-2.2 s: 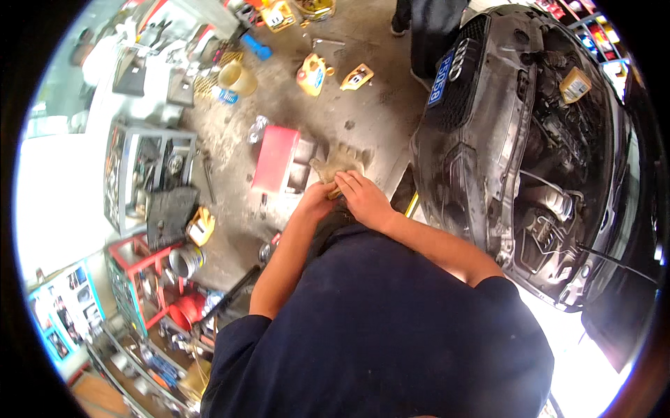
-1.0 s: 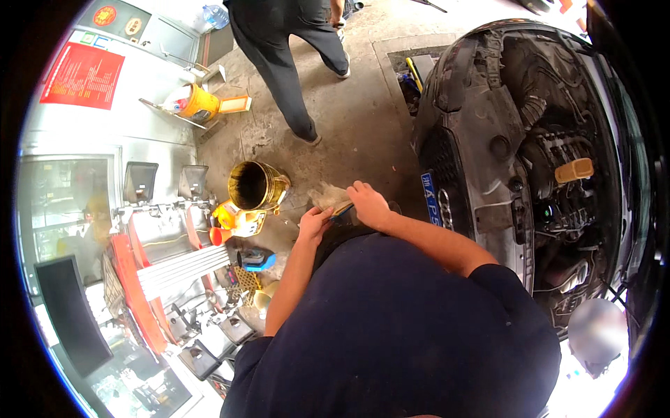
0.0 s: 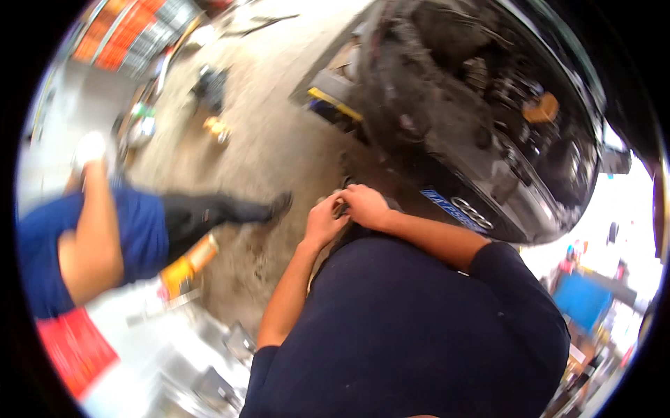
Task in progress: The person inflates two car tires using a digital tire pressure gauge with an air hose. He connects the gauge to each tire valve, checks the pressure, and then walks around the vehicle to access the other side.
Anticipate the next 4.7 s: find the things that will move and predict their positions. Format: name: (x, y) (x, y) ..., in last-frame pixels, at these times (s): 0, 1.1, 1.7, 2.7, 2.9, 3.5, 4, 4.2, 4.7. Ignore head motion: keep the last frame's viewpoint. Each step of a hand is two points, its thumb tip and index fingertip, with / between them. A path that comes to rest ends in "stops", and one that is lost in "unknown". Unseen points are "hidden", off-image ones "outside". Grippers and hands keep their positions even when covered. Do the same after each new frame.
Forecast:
dirty white work gloves: (342, 201) (270, 18) outside outside outside hidden hidden hidden hidden
left hand: (349, 215)/(342, 194) (258, 15)/(260, 12) outside outside outside outside outside outside outside
right hand: (350, 210)/(346, 201) (269, 14)/(269, 12) outside outside outside outside outside outside outside

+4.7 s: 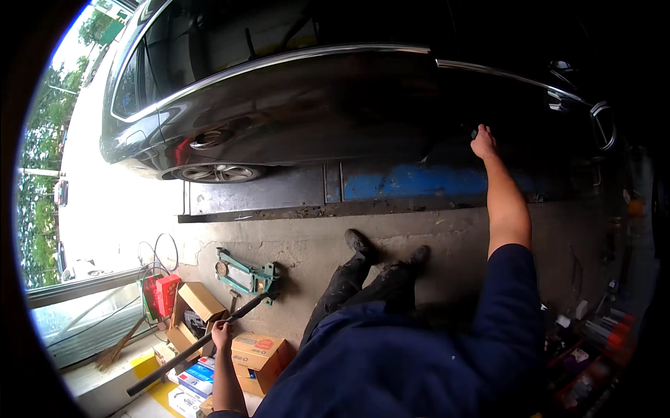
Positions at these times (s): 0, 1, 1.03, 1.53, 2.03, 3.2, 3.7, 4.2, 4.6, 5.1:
dark front passenger car door: (505, 117) (553, 220) (558, 226) (559, 233) (563, 243) (587, 243) stops
left hand: (226, 327)/(226, 326) (315, 326)/(314, 321) (315, 329)/(314, 323) (325, 354)/(328, 342) (327, 343)/(337, 331) (375, 308)/(380, 301) (361, 294)/(365, 285) (337, 278)/(337, 280) (290, 270)/(298, 273) (413, 235)/(409, 242)
right hand: (474, 140)/(475, 129) (526, 321)/(528, 318) (528, 321)/(529, 319) (536, 308)/(536, 308) (550, 319)/(550, 319) (446, 353)/(446, 351) (427, 354)/(427, 351) (441, 360)/(444, 360) (400, 277)/(408, 274) (385, 279)/(394, 275)

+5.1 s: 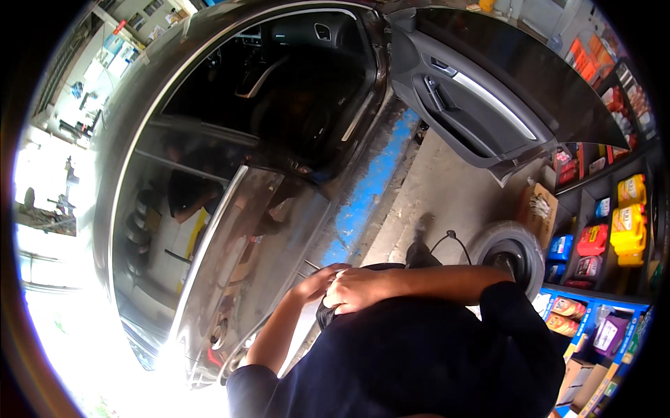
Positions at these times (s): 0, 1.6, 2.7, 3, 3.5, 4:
left hand: (341, 269)/(353, 269) (366, 155)/(358, 170) (343, 188)/(342, 196) (336, 210)/(341, 210) (334, 192)/(333, 194) (311, 144)/(311, 142)
right hand: (339, 309)/(342, 302) (417, 192)/(416, 189) (433, 174)/(430, 171) (433, 168)/(433, 166) (444, 163)/(448, 165) (446, 173)/(446, 177)

